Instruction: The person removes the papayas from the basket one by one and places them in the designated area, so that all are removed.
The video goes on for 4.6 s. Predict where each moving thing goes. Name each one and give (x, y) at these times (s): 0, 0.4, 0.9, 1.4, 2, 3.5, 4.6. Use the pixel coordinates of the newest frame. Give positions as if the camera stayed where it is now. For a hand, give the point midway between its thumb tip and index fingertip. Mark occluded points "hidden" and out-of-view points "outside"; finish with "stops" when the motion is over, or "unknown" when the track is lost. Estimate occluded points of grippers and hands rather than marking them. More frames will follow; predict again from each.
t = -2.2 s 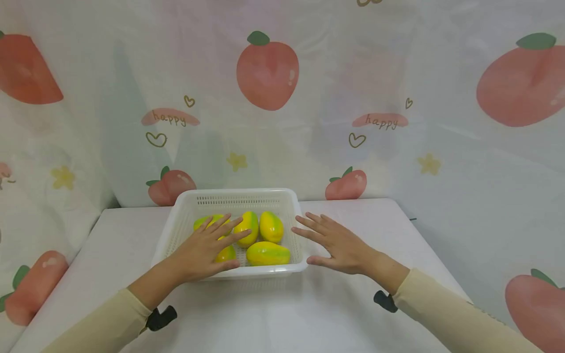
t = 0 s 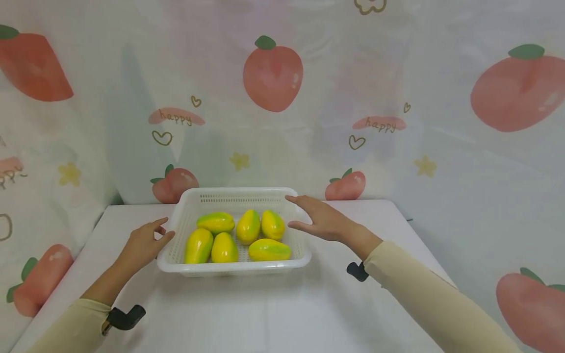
right hand: (298, 211) (287, 207) (278, 207) (278, 209) (281, 210) (274, 220) (275, 220)

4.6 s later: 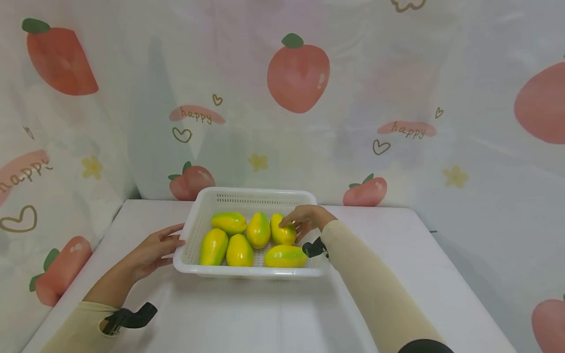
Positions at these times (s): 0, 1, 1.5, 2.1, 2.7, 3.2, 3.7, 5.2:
yellow-green papaya: (282, 229) (284, 227) (286, 224) (290, 221) (295, 215) (302, 213) (311, 210) (336, 209)
right hand: (292, 224) (294, 222) (295, 220) (298, 217) (303, 211) (310, 210) (319, 205) (348, 203)

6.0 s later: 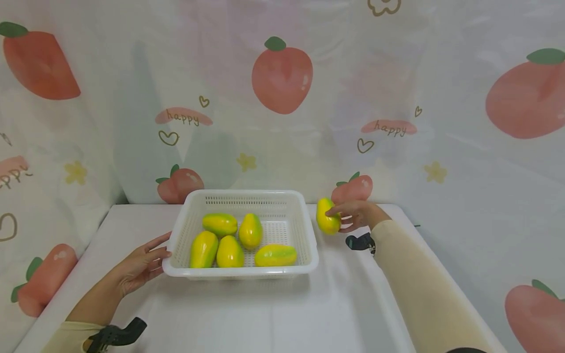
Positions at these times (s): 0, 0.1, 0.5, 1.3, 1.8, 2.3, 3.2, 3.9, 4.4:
yellow-green papaya: (328, 216) (328, 217) (327, 222) (327, 228) stops
right hand: (339, 211) (339, 212) (338, 218) (341, 224) (343, 223) (343, 220) (330, 211) (301, 223) (289, 233)

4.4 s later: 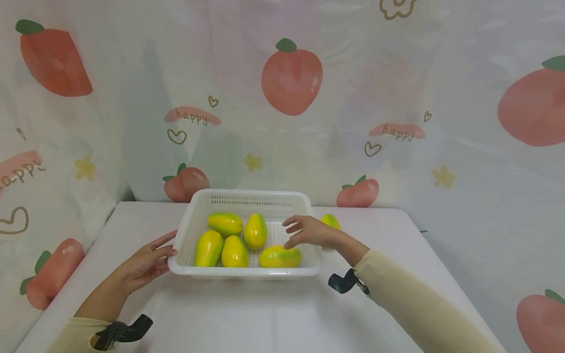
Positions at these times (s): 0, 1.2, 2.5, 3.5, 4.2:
yellow-green papaya: (281, 257) (277, 254) (279, 252) (287, 236) (294, 224)
right hand: (293, 235) (284, 251) (286, 248) (297, 227) (307, 214)

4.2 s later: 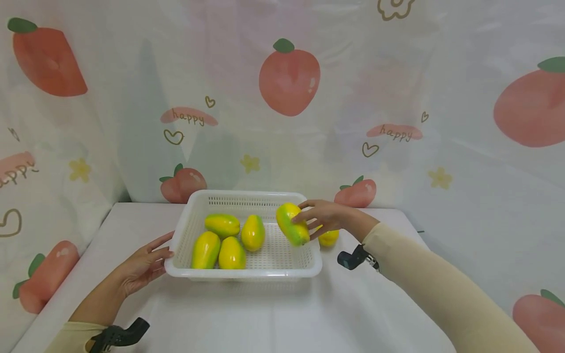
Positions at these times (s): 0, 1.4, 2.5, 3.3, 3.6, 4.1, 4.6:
yellow-green papaya: (292, 225) (338, 210) (349, 223) (349, 230) stops
right hand: (305, 214) (352, 203) (364, 217) (365, 223) stops

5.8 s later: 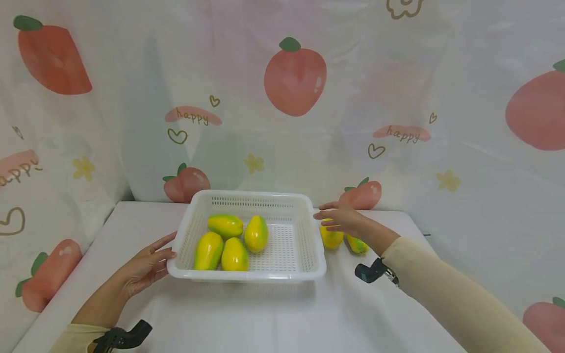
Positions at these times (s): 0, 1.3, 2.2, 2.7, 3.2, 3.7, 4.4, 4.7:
yellow-green papaya: (256, 233) (256, 233) (255, 235) (255, 234) (256, 235) (259, 231) (275, 225) (279, 223)
right hand: (327, 211) (279, 216) (270, 225) (267, 226) (268, 226) (271, 222) (286, 217) (292, 214)

